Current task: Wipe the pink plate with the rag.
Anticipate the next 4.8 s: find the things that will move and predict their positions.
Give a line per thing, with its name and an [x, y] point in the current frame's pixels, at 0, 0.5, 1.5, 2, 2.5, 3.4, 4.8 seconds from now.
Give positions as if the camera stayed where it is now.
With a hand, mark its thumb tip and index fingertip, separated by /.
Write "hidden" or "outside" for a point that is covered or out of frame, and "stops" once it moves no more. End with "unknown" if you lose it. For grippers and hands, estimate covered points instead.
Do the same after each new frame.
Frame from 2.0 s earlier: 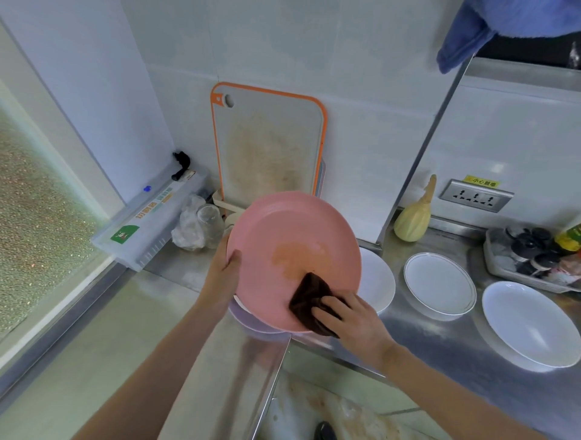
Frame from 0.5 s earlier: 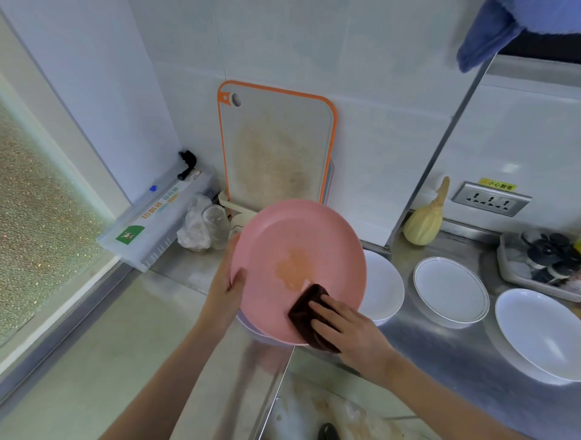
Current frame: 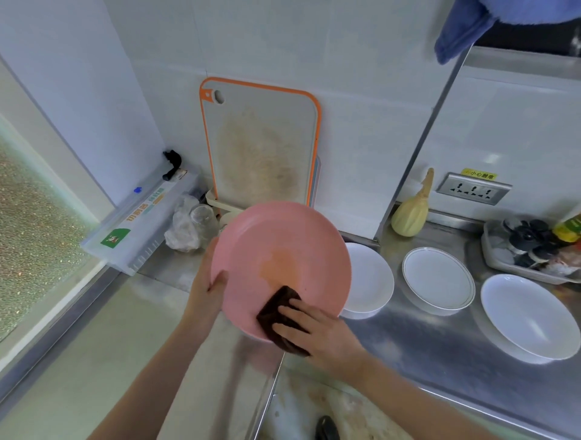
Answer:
pink plate: [281, 270] [300, 264] [291, 268] [309, 279] [315, 269] [303, 273] [293, 278]
dark brown rag: [282, 318] [294, 316] [313, 313] [291, 289] [322, 253] [335, 274] [322, 310]
left hand: [226, 275]/[221, 236] [247, 287]/[228, 249] [235, 272]/[231, 236] [255, 276]/[258, 246] [258, 258]/[258, 230] [250, 254]/[254, 227] [246, 260]/[247, 235]
right hand: [292, 342]/[276, 324] [297, 333]/[283, 317] [326, 325]/[314, 322] [275, 303]/[270, 275] [309, 264]/[320, 238] [330, 268]/[339, 249] [319, 299]/[322, 285]

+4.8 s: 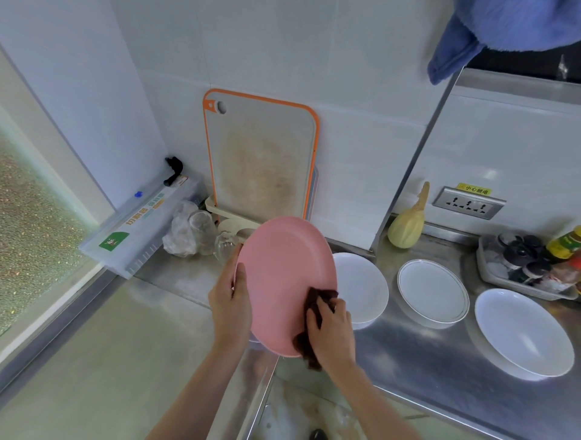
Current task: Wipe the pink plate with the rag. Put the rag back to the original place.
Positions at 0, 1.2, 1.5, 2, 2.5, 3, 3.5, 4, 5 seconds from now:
pink plate: [286, 286] [238, 265] [248, 267] [233, 316] [169, 356] [152, 369] [144, 371] [144, 371] hidden
dark brown rag: [315, 319] [288, 304] [306, 280] [291, 307] [223, 353] [210, 363] [223, 338] [343, 345] outside
left hand: [241, 267]/[243, 243] [180, 265]/[184, 244] [191, 266]/[197, 247] [183, 308]/[177, 299] [123, 397]/[119, 378] [106, 417]/[102, 394] [167, 318]/[182, 333] [346, 331]/[342, 321] outside
right hand: [313, 308]/[316, 295] [280, 304]/[290, 273] [297, 285]/[329, 260] [293, 312]/[289, 304] [217, 359]/[224, 340] [202, 371]/[216, 348] [212, 341]/[227, 318] [362, 346]/[365, 342] outside

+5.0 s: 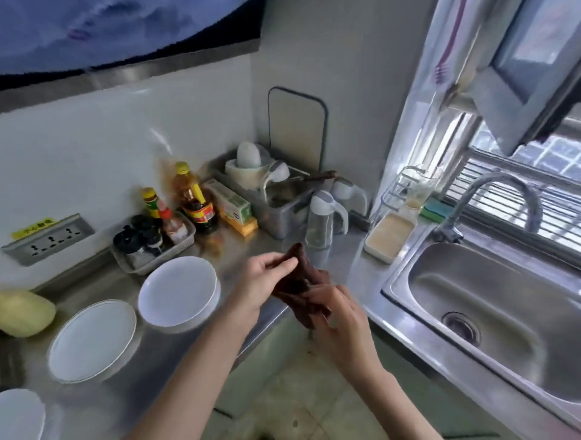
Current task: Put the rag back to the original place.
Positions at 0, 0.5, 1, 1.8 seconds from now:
dark brown rag: [299, 284] [364, 251] [385, 215] [401, 199]
left hand: [296, 261]/[300, 260] [371, 222]/[378, 230] [385, 189]/[386, 191] [386, 182]/[380, 190]
right hand: [315, 306]/[308, 296] [371, 231]/[382, 223] [388, 232]/[386, 223] [417, 201]/[412, 202]

